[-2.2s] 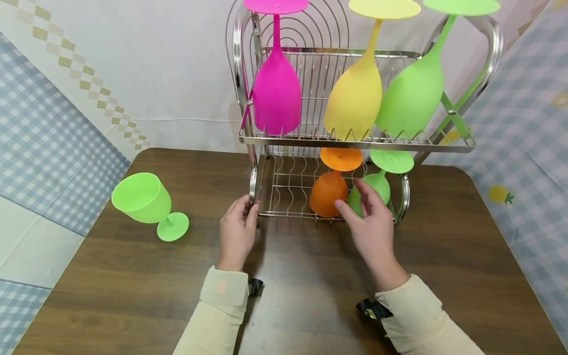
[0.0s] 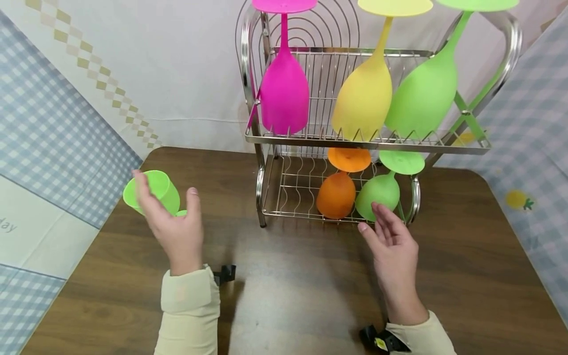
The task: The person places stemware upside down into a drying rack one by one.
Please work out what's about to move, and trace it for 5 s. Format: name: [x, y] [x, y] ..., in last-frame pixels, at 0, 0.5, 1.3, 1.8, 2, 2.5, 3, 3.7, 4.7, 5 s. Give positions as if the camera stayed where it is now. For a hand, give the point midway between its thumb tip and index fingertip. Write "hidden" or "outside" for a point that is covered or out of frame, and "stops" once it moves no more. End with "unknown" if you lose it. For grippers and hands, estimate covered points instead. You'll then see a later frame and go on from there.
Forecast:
light green plastic goblet: [162, 197] [162, 197] [162, 197] [179, 193] [184, 192] [222, 189] [276, 199] [328, 226] [353, 229] [354, 227]
left hand: [171, 182] [134, 191] [156, 190] [161, 185] [164, 183] [195, 181] [251, 187] [305, 210] [315, 215] [284, 199]

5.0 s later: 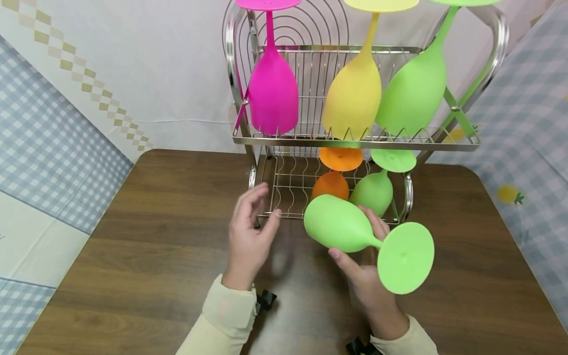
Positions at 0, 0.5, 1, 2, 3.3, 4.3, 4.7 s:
light green plastic goblet: [346, 227] [343, 226] [333, 226] [291, 201] [282, 188] [280, 179] [283, 183]
left hand: [276, 200] [251, 193] [255, 197] stops
right hand: [348, 227] [346, 226] [341, 226] [290, 197] [283, 183] [280, 173] [285, 177]

